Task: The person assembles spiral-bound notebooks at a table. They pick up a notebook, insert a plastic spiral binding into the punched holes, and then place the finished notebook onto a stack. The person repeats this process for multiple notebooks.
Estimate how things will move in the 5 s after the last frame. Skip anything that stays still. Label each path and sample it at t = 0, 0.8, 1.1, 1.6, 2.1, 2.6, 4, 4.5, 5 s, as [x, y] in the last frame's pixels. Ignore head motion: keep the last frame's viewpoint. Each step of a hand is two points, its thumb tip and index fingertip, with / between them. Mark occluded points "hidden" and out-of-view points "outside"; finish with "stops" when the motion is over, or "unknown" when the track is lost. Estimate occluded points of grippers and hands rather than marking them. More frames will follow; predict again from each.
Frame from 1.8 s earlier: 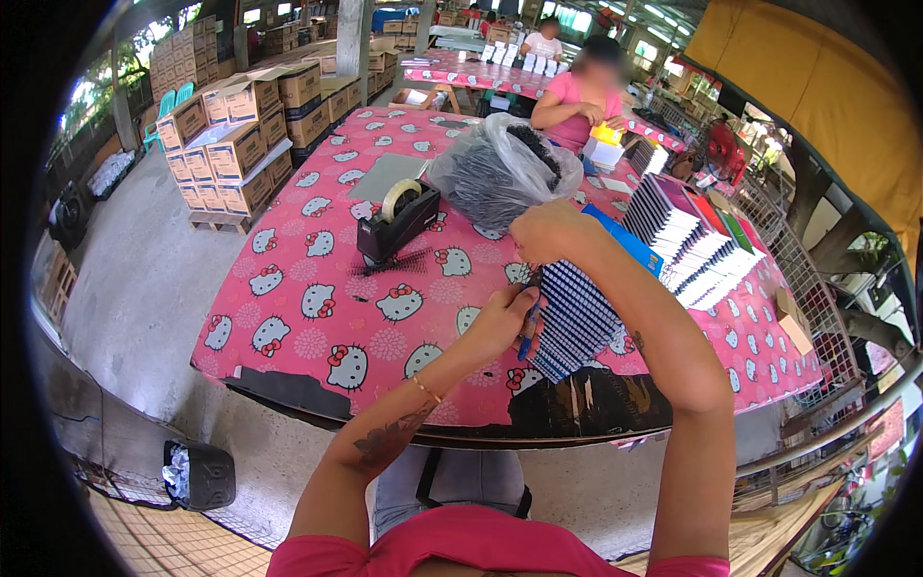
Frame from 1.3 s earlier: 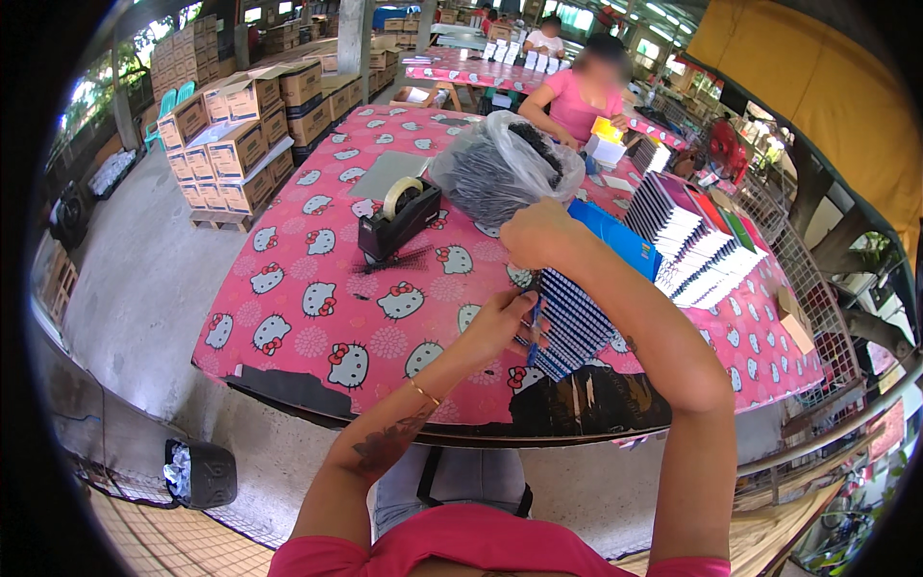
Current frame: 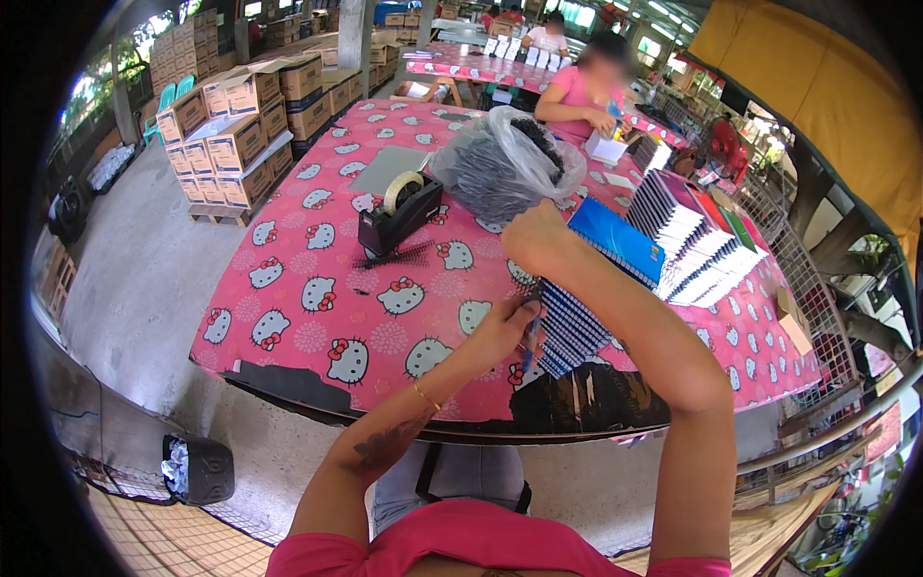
blue-handled cutting pliers: [532, 326] [531, 327] [527, 333] [523, 332] [523, 337] [519, 340] [517, 350] [515, 344] [503, 354]
left hand: [534, 304]/[542, 315] [531, 303]/[537, 313] [533, 309]/[539, 318] [530, 308]/[536, 319] [530, 313]/[535, 324] [524, 315]/[531, 326] [520, 326]/[524, 337] [516, 322]/[520, 334] [505, 338]/[510, 342]
right hand: [524, 251]/[526, 251] [519, 274]/[521, 260] [519, 269]/[520, 258] [518, 273]/[520, 266] [520, 274]/[519, 270] [515, 274]/[515, 271] [513, 294]/[507, 285] [506, 292]/[505, 289] [478, 270]/[477, 261]

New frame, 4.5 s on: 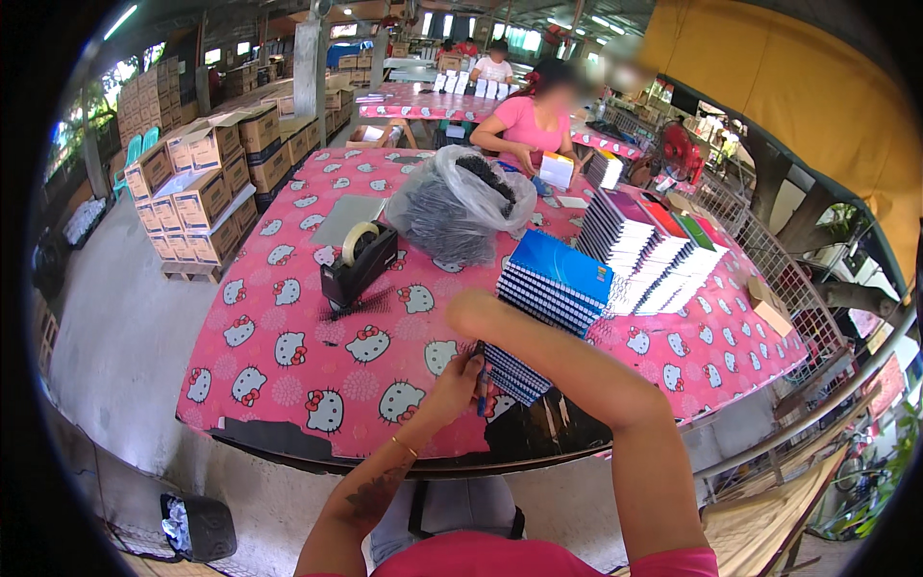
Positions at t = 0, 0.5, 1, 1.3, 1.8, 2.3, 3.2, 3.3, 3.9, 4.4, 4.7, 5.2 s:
blue-handled cutting pliers: [482, 378] [471, 388] [480, 385] [476, 385] [476, 388] [477, 390] [479, 397] [477, 394] [477, 398] stops
left hand: [479, 357]/[486, 368] [470, 373]/[477, 376] [475, 364]/[484, 374] [478, 365]/[484, 375] [478, 366]/[484, 377] [475, 368]/[482, 378] [474, 376]/[481, 386] stops
right hand: [467, 329]/[466, 325] [436, 311]/[435, 303] [466, 343]/[460, 327] [475, 338]/[467, 327] [473, 342]/[463, 332] [470, 345]/[464, 338] [462, 341]/[457, 337] [461, 342]/[459, 339] [467, 345]/[461, 341] stops

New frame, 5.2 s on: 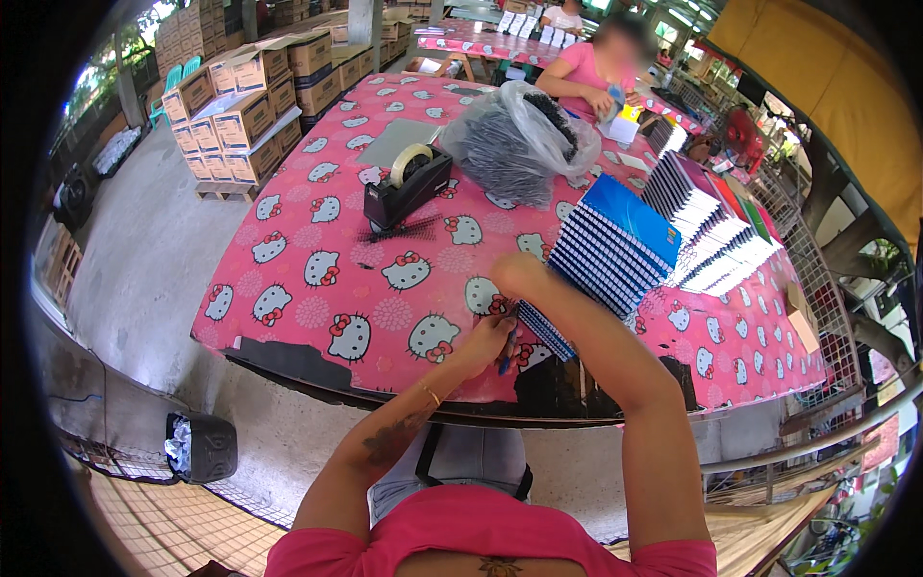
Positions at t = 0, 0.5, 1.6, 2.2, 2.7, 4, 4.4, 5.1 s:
blue-handled cutting pliers: [508, 343] [508, 341] [508, 349] [487, 342] [433, 305] stops
bunch of black spiral offcuts: hidden hidden hidden hidden [524, 314] [508, 160] hidden hidden
left hand: [513, 320]/[517, 332] [513, 318]/[517, 330] [508, 324]/[515, 338] [503, 323]/[498, 331] [520, 340]/[519, 326] [516, 138]/[516, 145] [561, 92]/[545, 92] [410, 250]/[411, 230]
right hand: [512, 290]/[507, 284] [506, 291]/[504, 286] [502, 303]/[500, 295] [493, 291]/[490, 284] [529, 282]/[517, 285] [456, 320]/[466, 301] [460, 324]/[470, 297] [443, 321]/[452, 306]

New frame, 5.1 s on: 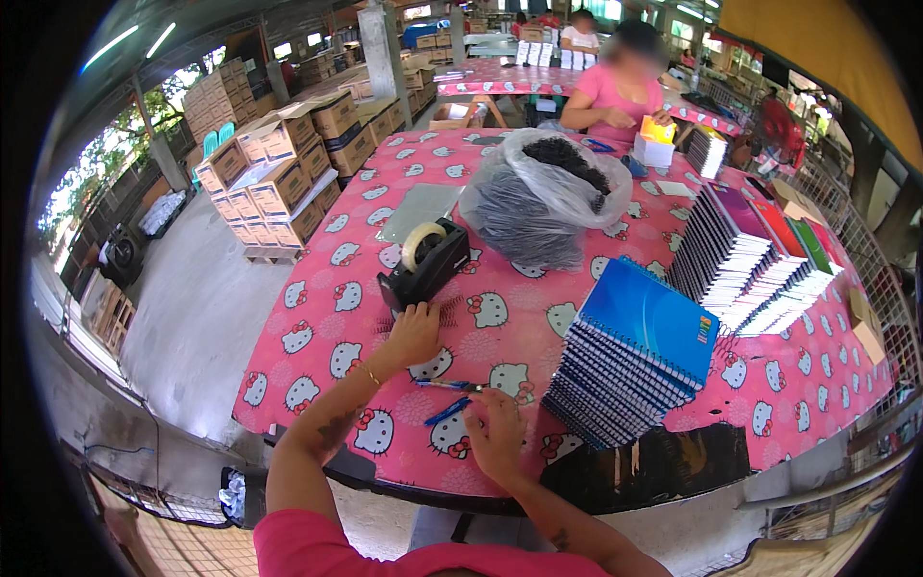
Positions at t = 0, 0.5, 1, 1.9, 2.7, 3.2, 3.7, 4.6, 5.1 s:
blue-handled cutting pliers: [453, 397] [453, 397] [453, 397] [507, 378] [566, 366] [567, 362] [563, 363] [551, 376] [550, 377]
black spiral coil piece: [430, 313] [419, 165] [424, 179] [436, 211] stops
left hand: [437, 333]/[436, 312] [421, 182]/[416, 179] [442, 181]/[439, 177] [487, 376]/[508, 366] [539, 356]/[572, 359] [546, 362]/[569, 344] [539, 358]/[566, 350] [529, 364]/[556, 369] [528, 367]/[552, 363]
right hand: [467, 415]/[476, 397] [454, 426]/[472, 394] [460, 424]/[480, 392] [603, 345]/[593, 269] [605, 320]/[588, 272] [601, 328]/[587, 270] [607, 347]/[589, 272] unknown

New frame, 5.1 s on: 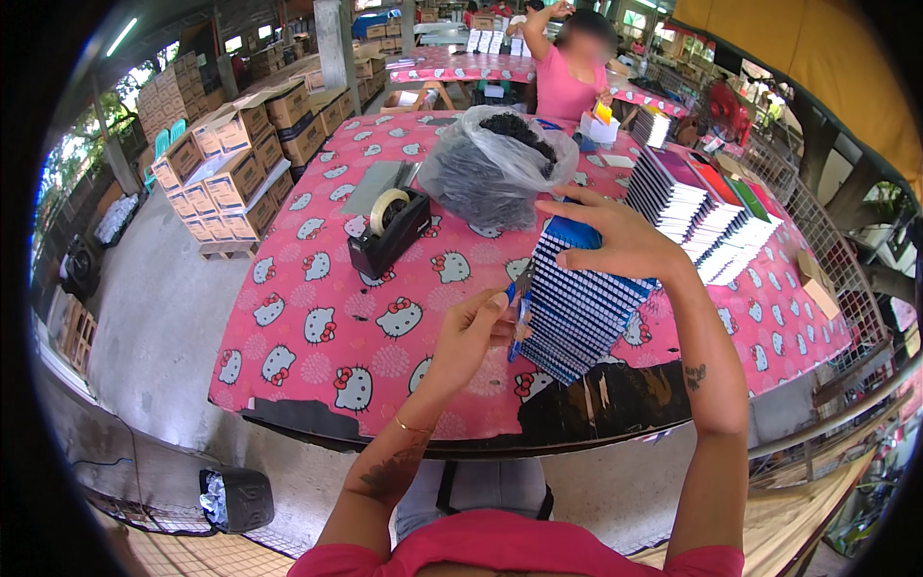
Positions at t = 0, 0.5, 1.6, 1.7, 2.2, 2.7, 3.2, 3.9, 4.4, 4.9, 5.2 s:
blue-handled cutting pliers: [518, 303] [515, 301] [517, 311] [512, 314] [506, 318] [511, 322] [520, 324] [518, 326] [516, 330] [507, 338] [513, 341]
left hand: [498, 292]/[518, 292] [497, 287]/[517, 293] [498, 302]/[520, 305] [501, 303]/[511, 301] [506, 318]/[511, 319] [489, 314]/[512, 318] [500, 316]/[520, 317] [499, 316]/[516, 318] [498, 321]/[516, 324] [489, 329]/[508, 330] [495, 329]/[511, 334]
right hand: [565, 265]/[544, 206] [564, 266]/[544, 207] [565, 266]/[545, 206] [562, 266]/[544, 206] [564, 266]/[545, 203] [562, 268]/[551, 177] [567, 292]/[545, 217] [568, 300]/[543, 218] unknown

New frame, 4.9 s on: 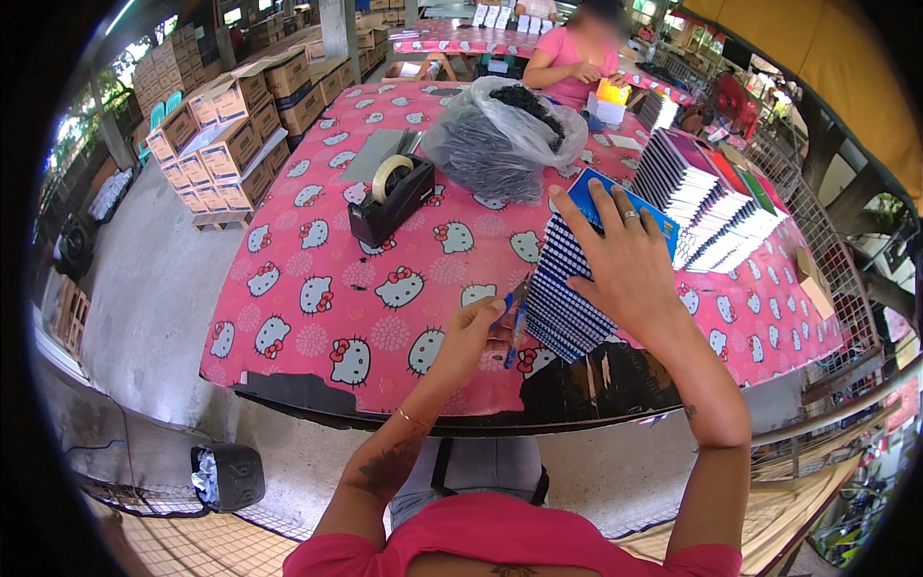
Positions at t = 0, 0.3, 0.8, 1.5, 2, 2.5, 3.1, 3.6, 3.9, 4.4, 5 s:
blue-handled cutting pliers: [515, 312] [520, 314] [519, 316] [523, 319] [514, 319] [513, 323] [511, 324] [510, 327] [510, 330] [508, 329] [500, 327]
left hand: [497, 301]/[515, 304] [503, 301]/[518, 307] [504, 300]/[519, 309] [507, 306]/[525, 309] [512, 314]/[525, 318] [502, 308]/[510, 304] [500, 311]/[510, 313] [501, 316]/[509, 316] [496, 316]/[509, 327] [499, 316]/[510, 322] [502, 323]/[507, 330]
right hand: [580, 273]/[562, 191] [581, 274]/[564, 191] [582, 275]/[564, 191] [593, 323]/[675, 289] [574, 314]/[656, 289] [567, 317]/[649, 293] unknown

